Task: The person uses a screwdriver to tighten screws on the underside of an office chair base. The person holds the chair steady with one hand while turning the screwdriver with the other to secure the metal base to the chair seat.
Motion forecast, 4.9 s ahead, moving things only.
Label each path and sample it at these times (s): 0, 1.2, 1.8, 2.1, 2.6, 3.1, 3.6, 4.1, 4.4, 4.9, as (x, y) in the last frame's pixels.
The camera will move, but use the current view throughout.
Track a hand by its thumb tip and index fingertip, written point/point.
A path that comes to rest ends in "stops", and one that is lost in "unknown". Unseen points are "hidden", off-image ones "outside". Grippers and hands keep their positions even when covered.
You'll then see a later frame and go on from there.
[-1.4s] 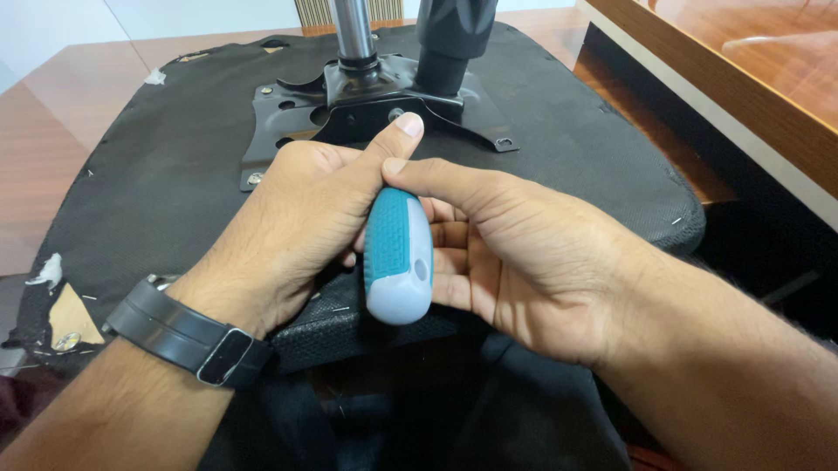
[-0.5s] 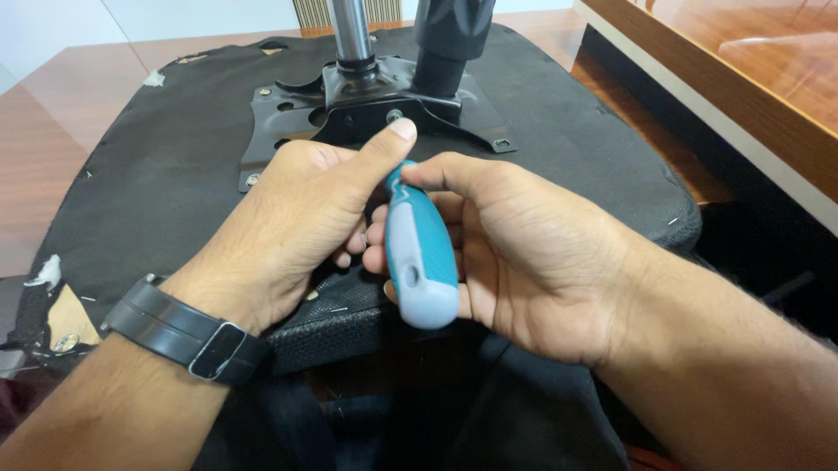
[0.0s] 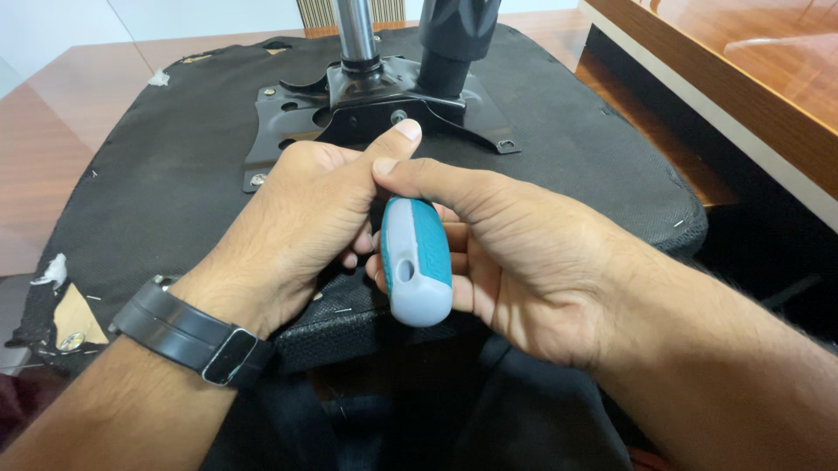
left hand: (405, 131)/(389, 223) (402, 138)/(400, 217) (398, 137)/(397, 214) (400, 142)/(403, 209) (407, 144)/(403, 210) (398, 138)/(401, 211) (394, 136)/(397, 206) (405, 145)/(408, 206) (403, 141)/(402, 212) (400, 145)/(403, 217)
right hand: (394, 166)/(375, 216) (391, 170)/(368, 222) (401, 162)/(375, 221) (401, 173)/(377, 232) (403, 166)/(381, 220) (407, 160)/(373, 215) (410, 163)/(386, 218) (433, 177)/(391, 230) (411, 164)/(380, 224) (399, 166)/(378, 224)

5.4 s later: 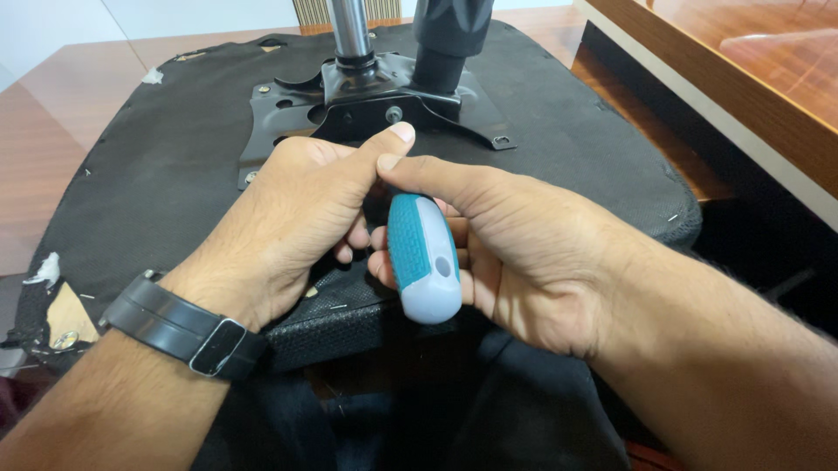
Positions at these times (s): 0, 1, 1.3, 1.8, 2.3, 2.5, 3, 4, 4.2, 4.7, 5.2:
teal and grey screwdriver: (416, 234) (410, 226) (407, 227) (419, 222) (422, 227) (413, 224) (426, 234) (406, 236) (402, 234) (413, 233) (360, 169)
left hand: (399, 133)/(396, 210) (397, 127)/(389, 207) (401, 132)/(390, 217) (395, 134)/(395, 207) (399, 137)/(395, 211) (392, 127)/(400, 209) (396, 133)/(399, 207) (394, 131)/(394, 213) (392, 130)/(407, 208) (388, 120)/(398, 204) (351, 93)/(388, 185)
right hand: (391, 157)/(374, 212) (400, 147)/(370, 204) (411, 164)/(374, 218) (422, 159)/(384, 218) (404, 153)/(379, 220) (405, 148)/(370, 207) (436, 177)/(392, 223) (417, 172)/(365, 237) (401, 162)/(369, 223) (388, 167)/(370, 217) (394, 108)/(387, 169)

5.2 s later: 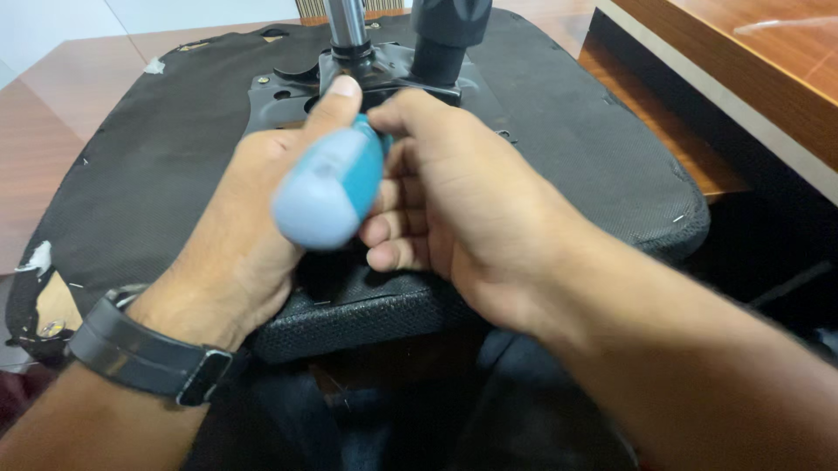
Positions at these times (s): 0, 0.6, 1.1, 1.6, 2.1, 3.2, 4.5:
teal and grey screwdriver: (340, 170) (338, 192) (335, 188) (325, 195) (329, 197) (340, 209) (324, 209)
left hand: (329, 91)/(371, 186) (330, 104)/(379, 178) (340, 118)/(382, 153) (344, 96)/(376, 157) (345, 104)/(376, 174) (357, 113)/(394, 179) (349, 102)/(370, 174)
right hand: (374, 106)/(369, 170) (357, 118)/(381, 179) (365, 111)/(382, 179) (361, 128)/(380, 188) (351, 120)/(382, 180) (363, 135)/(380, 181) (352, 138)/(365, 195)

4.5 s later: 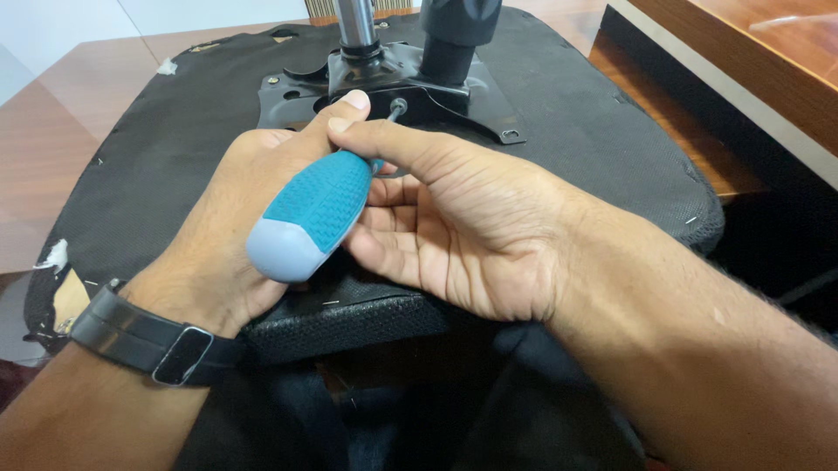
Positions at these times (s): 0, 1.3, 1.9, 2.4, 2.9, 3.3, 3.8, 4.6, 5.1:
teal and grey screwdriver: (326, 198) (323, 206) (327, 205) (321, 203) (319, 204) (328, 202) (336, 214) stops
left hand: (351, 90)/(372, 164) (353, 107)/(367, 167) (346, 107)/(363, 171) (350, 105)/(371, 161) (351, 107)/(366, 165) (355, 109)/(364, 173) (365, 109)/(372, 174) (340, 115)/(359, 183) (343, 109)/(357, 185)
right hand: (353, 126)/(367, 185) (344, 136)/(365, 194) (346, 138)/(360, 194) (340, 134)/(351, 190) (339, 138)/(350, 188) (355, 148)/(338, 199) (347, 158)/(344, 202) (354, 151)/(345, 195) (351, 157)/(349, 196)

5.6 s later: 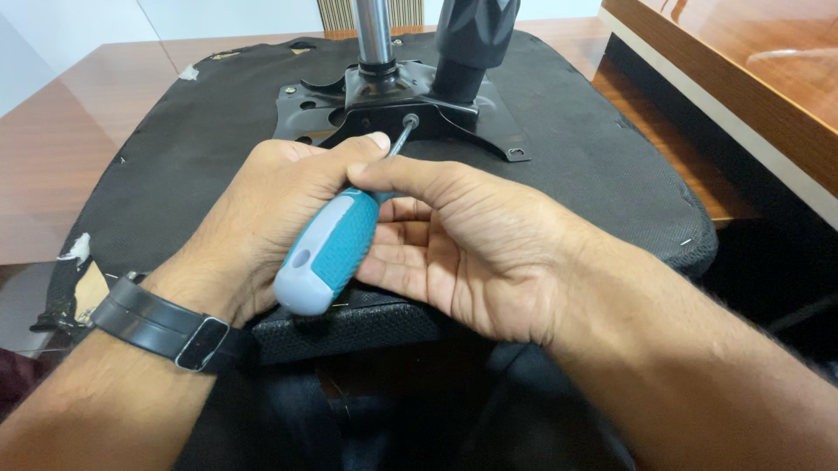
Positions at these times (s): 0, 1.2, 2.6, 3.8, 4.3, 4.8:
teal and grey screwdriver: (344, 226) (358, 233) (402, 230) (416, 236) (423, 227) (426, 223)
left hand: (375, 136)/(378, 195) (383, 140)/(391, 198) (400, 143)/(386, 206) (397, 136)/(399, 218) (401, 141)/(421, 208) (401, 146)/(415, 221)
right hand: (360, 169)/(370, 209) (390, 174)/(366, 211) (423, 172)/(380, 201) (416, 161)/(390, 216) (407, 157)/(378, 206) (430, 159)/(404, 207)

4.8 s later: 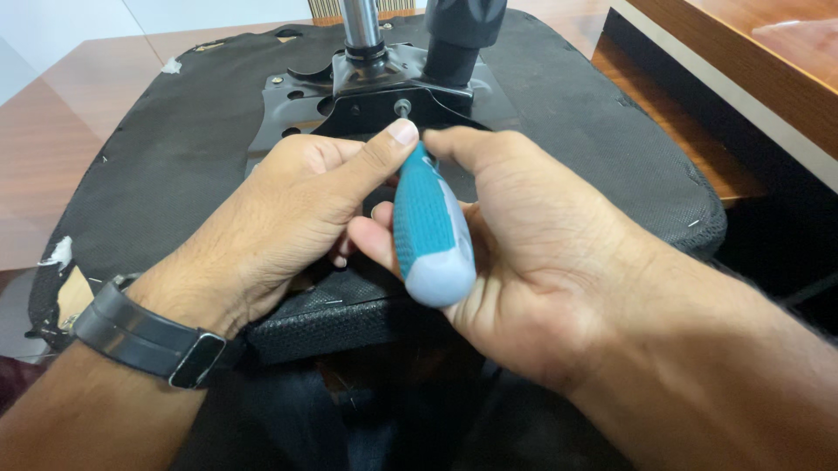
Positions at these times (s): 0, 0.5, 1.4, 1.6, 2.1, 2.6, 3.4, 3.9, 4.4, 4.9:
teal and grey screwdriver: (427, 213) (432, 218) (404, 207) (391, 211) (370, 220) (378, 222) (377, 219) (364, 220) (365, 210) (373, 214)
left hand: (399, 132)/(415, 211) (405, 136)/(419, 206) (396, 113)/(390, 206) (388, 104)/(378, 210) (399, 111)/(401, 212) (390, 124)/(397, 208) (386, 118)/(395, 213) (377, 113)/(396, 203) (382, 106)/(400, 200) (382, 125)/(402, 196)
right hand: (430, 145)/(404, 197) (448, 159)/(403, 211) (395, 118)/(390, 193) (377, 138)/(363, 185) (380, 142)/(396, 195) (402, 168)/(396, 210) (374, 156)/(368, 209) (374, 146)/(392, 217) (391, 130)/(395, 207) (386, 148)/(386, 202)

